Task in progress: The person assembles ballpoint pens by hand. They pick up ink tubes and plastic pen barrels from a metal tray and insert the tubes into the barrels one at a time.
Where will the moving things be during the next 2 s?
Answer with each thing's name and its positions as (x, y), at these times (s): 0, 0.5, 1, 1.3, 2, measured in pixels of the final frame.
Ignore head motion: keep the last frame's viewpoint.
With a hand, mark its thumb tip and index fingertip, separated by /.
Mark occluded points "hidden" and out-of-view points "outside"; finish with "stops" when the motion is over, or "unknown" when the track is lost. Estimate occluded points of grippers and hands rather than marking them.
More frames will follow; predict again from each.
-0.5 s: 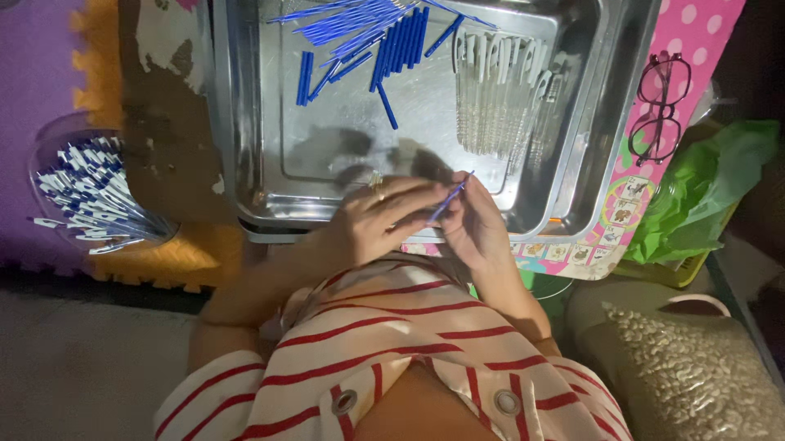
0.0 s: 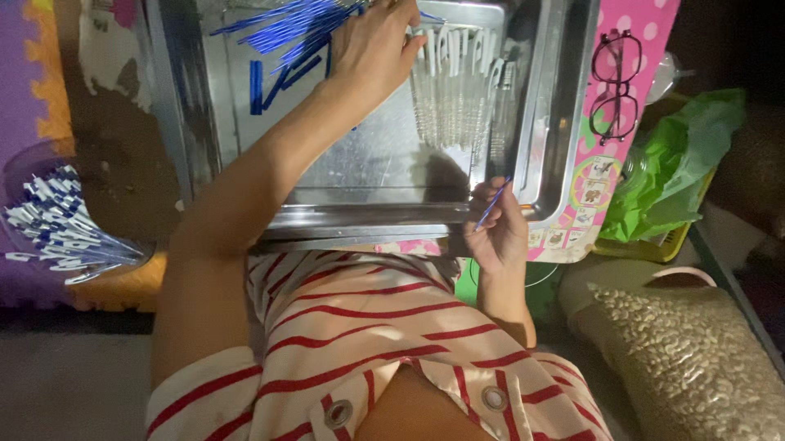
blue ink tube: (493, 205) (488, 198) (516, 187) (507, 190) hidden
clear pen barrel with white clip: (421, 88) (422, 106) (437, 195) (428, 198) (412, 193)
left hand: (421, 36)/(409, 24) (454, 71)/(446, 53) (448, 215)/(463, 181) (435, 207)/(452, 187) (409, 200)/(416, 182)
right hand: (506, 187)/(497, 183) (506, 182)/(497, 179) (565, 185)/(548, 174) (547, 188)/(532, 182) (419, 203)/(429, 181)

